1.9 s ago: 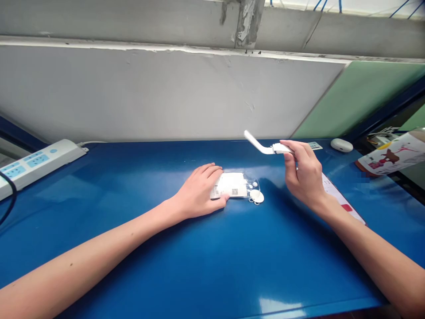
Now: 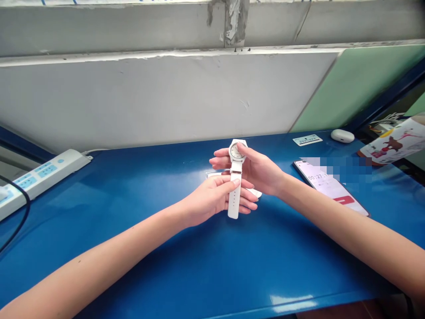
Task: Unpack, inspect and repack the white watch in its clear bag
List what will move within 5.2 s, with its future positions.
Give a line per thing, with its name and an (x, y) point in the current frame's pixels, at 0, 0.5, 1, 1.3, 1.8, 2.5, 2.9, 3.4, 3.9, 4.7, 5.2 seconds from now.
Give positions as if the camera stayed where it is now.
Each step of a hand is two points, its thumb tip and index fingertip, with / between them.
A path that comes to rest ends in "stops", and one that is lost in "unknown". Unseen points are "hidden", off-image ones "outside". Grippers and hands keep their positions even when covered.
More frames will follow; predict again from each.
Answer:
white wristwatch: (237, 158) (235, 161) (236, 161) (235, 161) (233, 162) (237, 161) (235, 162) (237, 162) (235, 162) (233, 159) (236, 167)
left hand: (248, 179)/(254, 189) (247, 183)/(255, 194) (246, 186)/(258, 198) (240, 183)/(253, 192) (244, 183)/(255, 197) (249, 184)/(255, 189) (248, 187)/(257, 194) (249, 186)/(256, 195) (245, 187)/(256, 193) (238, 175)/(245, 170) (252, 186)/(255, 195)
right hand: (236, 142)/(219, 155) (234, 147)/(216, 154) (235, 144)/(219, 155) (237, 142)/(216, 155) (236, 145)/(214, 154) (235, 141)/(230, 148) (229, 154)/(220, 151) (229, 153)/(221, 150) (233, 151)/(219, 149) (231, 147)/(227, 152) (244, 135)/(219, 151)

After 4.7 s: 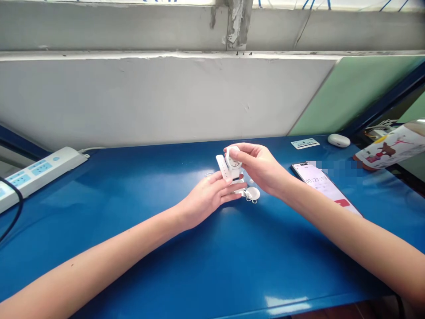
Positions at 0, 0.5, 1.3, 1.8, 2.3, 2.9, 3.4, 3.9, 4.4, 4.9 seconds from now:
white wristwatch: (232, 161) (235, 169) (232, 167) (233, 170) (230, 158) (247, 183) (260, 179) (251, 182) hidden hidden
left hand: (237, 177)/(244, 172) (250, 188)/(253, 197) (238, 183)/(248, 191) (245, 188)/(253, 198) (229, 178)/(233, 178) (234, 194)/(242, 177) (231, 194)/(233, 179) stops
right hand: (230, 149)/(226, 154) (243, 137)/(219, 152) (254, 126)/(222, 151) (238, 141)/(216, 157) (236, 157)/(228, 157) (254, 186)/(250, 179) (269, 175)/(264, 175) (252, 183)/(250, 176) (253, 188)/(248, 178) (249, 190)/(245, 182)

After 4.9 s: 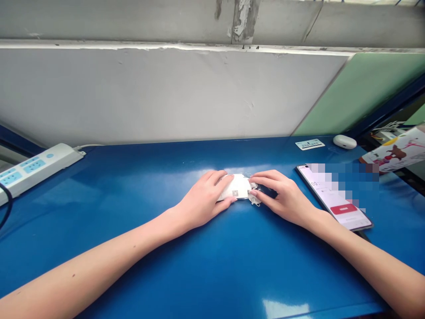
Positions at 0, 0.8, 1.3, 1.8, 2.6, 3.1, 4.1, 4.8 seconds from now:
right hand: (253, 193)/(249, 183) (255, 186)/(253, 180) (255, 196)/(246, 178) (263, 183)/(257, 172) (251, 200)/(241, 185) (250, 199)/(241, 185) (245, 212)/(237, 197) (257, 183)/(244, 173)

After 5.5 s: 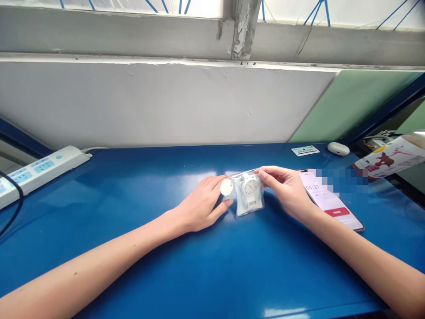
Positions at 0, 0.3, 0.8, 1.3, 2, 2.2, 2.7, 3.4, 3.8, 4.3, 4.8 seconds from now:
white wristwatch: (250, 189) (247, 189) (243, 195) (240, 194) (237, 191) (238, 191) (237, 190) (237, 190) (237, 190) (237, 192) (239, 187)
clear plastic bag with white label and round tag: (248, 192) (247, 196) (244, 199) (240, 197) (237, 193) (237, 193) (237, 194) (237, 193) (236, 194) (236, 195) (237, 190)
left hand: (230, 201)/(234, 182) (229, 203)/(223, 167) (236, 220)/(233, 175) (238, 220)/(231, 180) (232, 215)/(222, 173) (230, 214)/(224, 172) (229, 215)/(224, 174) (233, 219)/(226, 174) (233, 220)/(226, 175) (232, 222)/(226, 176) (225, 200)/(225, 175)
right hand: (259, 174)/(254, 175) (253, 176)/(250, 178) (249, 181)/(248, 179) (249, 205)/(242, 178) (250, 214)/(242, 174) stops

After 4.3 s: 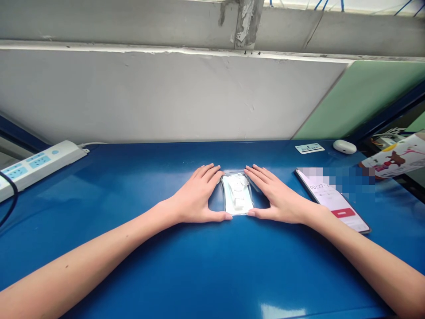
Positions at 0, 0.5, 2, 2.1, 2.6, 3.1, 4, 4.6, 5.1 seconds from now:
clear plastic bag with white label and round tag: (237, 194) (237, 188) (235, 187) (235, 187) (235, 187) (235, 187) (240, 183) (234, 187) (235, 187)
left hand: (232, 221)/(227, 174) (225, 199)/(225, 172) (227, 204)/(225, 175) (227, 203)/(225, 175) (227, 204)/(222, 175) (228, 205)/(224, 175) (225, 199)/(223, 162) (230, 205)/(225, 175) (230, 203)/(225, 175)
right hand: (249, 214)/(243, 171) (255, 186)/(254, 181) (255, 199)/(247, 172) (254, 199)/(247, 172) (254, 199)/(250, 171) (255, 198)/(249, 171) (262, 178)/(255, 169) (255, 198)/(249, 172) (255, 202)/(250, 173)

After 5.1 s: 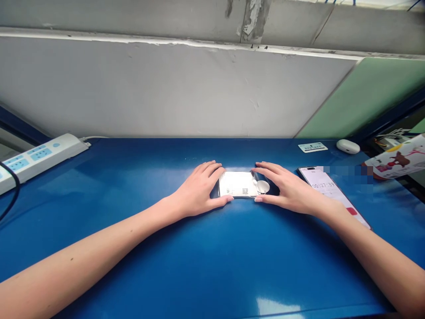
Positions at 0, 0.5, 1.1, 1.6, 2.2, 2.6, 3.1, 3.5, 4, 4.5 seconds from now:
right hand: (258, 199)/(252, 171) (257, 199)/(252, 170) (247, 189)/(244, 173) (256, 182)/(243, 173) (257, 181)/(242, 174) (257, 180)/(241, 175) (260, 179)/(251, 178) (257, 185)/(249, 181) stops

